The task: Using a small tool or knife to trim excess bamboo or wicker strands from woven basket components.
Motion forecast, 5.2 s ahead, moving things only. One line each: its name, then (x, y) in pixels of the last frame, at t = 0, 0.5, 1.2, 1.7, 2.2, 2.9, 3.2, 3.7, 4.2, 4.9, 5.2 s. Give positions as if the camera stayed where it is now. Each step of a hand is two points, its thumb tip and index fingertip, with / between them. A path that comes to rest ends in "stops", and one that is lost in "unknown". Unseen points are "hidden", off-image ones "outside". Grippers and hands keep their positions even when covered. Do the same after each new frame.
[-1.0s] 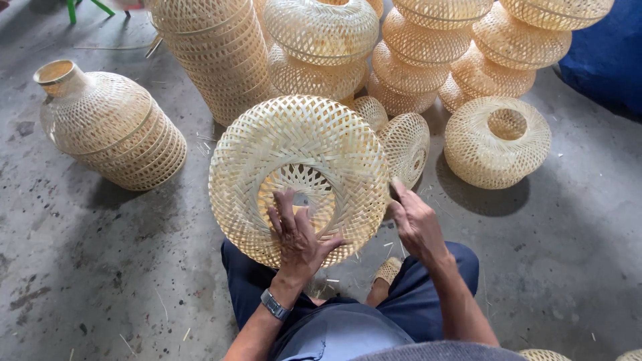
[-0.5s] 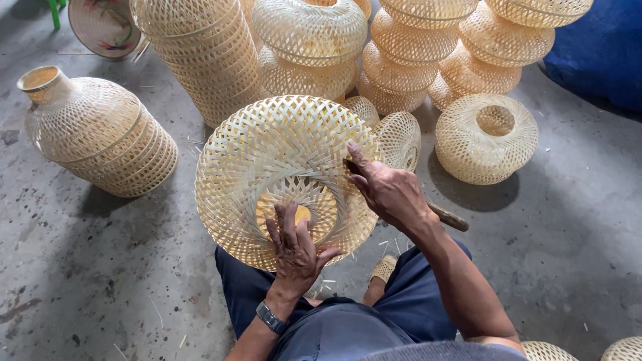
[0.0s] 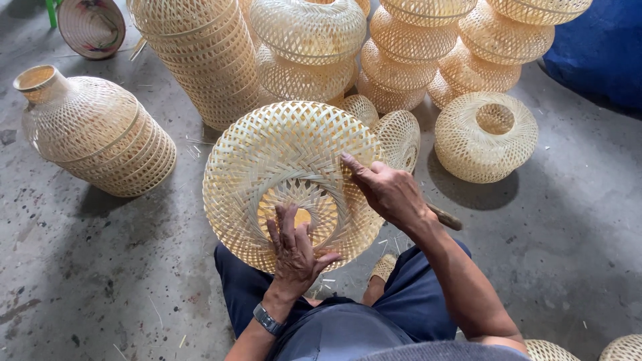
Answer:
round woven bamboo basket: (294, 186) (291, 184) (294, 187) (305, 195) (300, 178) (307, 197) (306, 195) (304, 193) (294, 197) (273, 197) (265, 200)
wooden-handled knife: (403, 195) (415, 196) (414, 198) (441, 191) (396, 255) (408, 229) (404, 228) (396, 232) (391, 231) (366, 230) (362, 231)
left hand: (340, 254)/(307, 223) (337, 254)/(305, 221) (337, 256)/(306, 225) (337, 260)/(301, 224) (259, 213)/(281, 195) (213, 207)/(240, 192) (212, 208)/(240, 191) (209, 202)/(237, 186) (203, 202)/(228, 188) (180, 225)/(200, 212) (199, 232)/(187, 221)
right hand: (354, 183)/(343, 156) (359, 184)/(357, 147) (357, 187)/(345, 157) (435, 144)/(437, 121) (391, 204)/(378, 218) (394, 192)/(385, 186) (392, 190)/(384, 183) (388, 187)/(389, 205) (378, 186)/(380, 207) (346, 196)/(343, 183) (338, 207)/(355, 179)

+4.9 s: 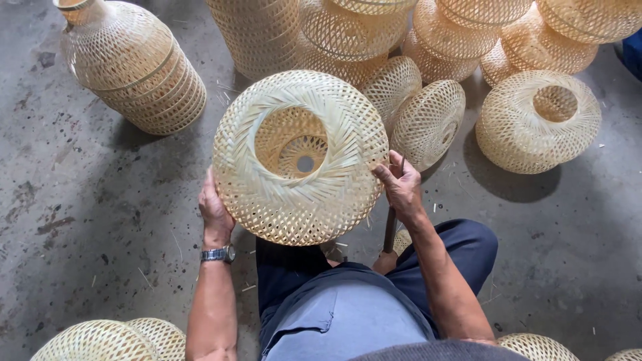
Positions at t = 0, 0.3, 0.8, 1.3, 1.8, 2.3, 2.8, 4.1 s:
round woven bamboo basket: (301, 157) (294, 160) (287, 163) (284, 120) (276, 124) (274, 135) (278, 137) (281, 127)
wooden-handled knife: (393, 206) (389, 207) (387, 224) (386, 241) (390, 183) (378, 194) (379, 188) (384, 186)
left hand: (207, 172)/(227, 163) (227, 182)/(217, 169) (274, 125)/(278, 116) (281, 121)/(275, 108) (292, 139)/(288, 122) (282, 130)/(275, 120) (299, 138)/(296, 133) (295, 159)/(294, 143)
right hand: (378, 167)/(376, 153) (369, 178)/(389, 152) (363, 204)/(397, 168) (389, 199)/(379, 192) (364, 163)/(378, 136) (343, 182)/(360, 141) (337, 170)/(347, 150) (351, 178)/(363, 134)

